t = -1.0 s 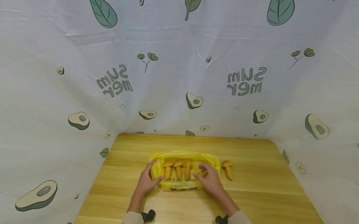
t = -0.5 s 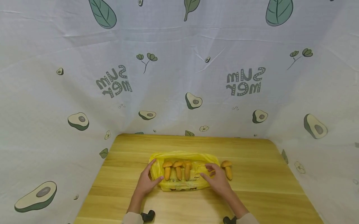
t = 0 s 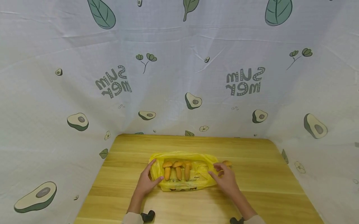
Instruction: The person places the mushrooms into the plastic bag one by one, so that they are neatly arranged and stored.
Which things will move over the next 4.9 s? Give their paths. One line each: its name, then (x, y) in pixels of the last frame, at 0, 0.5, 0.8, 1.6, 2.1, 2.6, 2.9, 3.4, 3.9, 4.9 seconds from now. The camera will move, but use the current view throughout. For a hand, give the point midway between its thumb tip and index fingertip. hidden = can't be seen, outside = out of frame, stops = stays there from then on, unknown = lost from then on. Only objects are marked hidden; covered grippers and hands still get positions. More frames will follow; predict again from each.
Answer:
yellow-orange mushroom: (228, 167) (228, 167) (228, 167) (227, 168) (227, 168) (229, 167) (230, 166) (227, 164) (218, 162) (205, 166)
right hand: (218, 171) (225, 170) (228, 172) (235, 173) (235, 172) (237, 173) (238, 172) (234, 170) (225, 168) (211, 171)

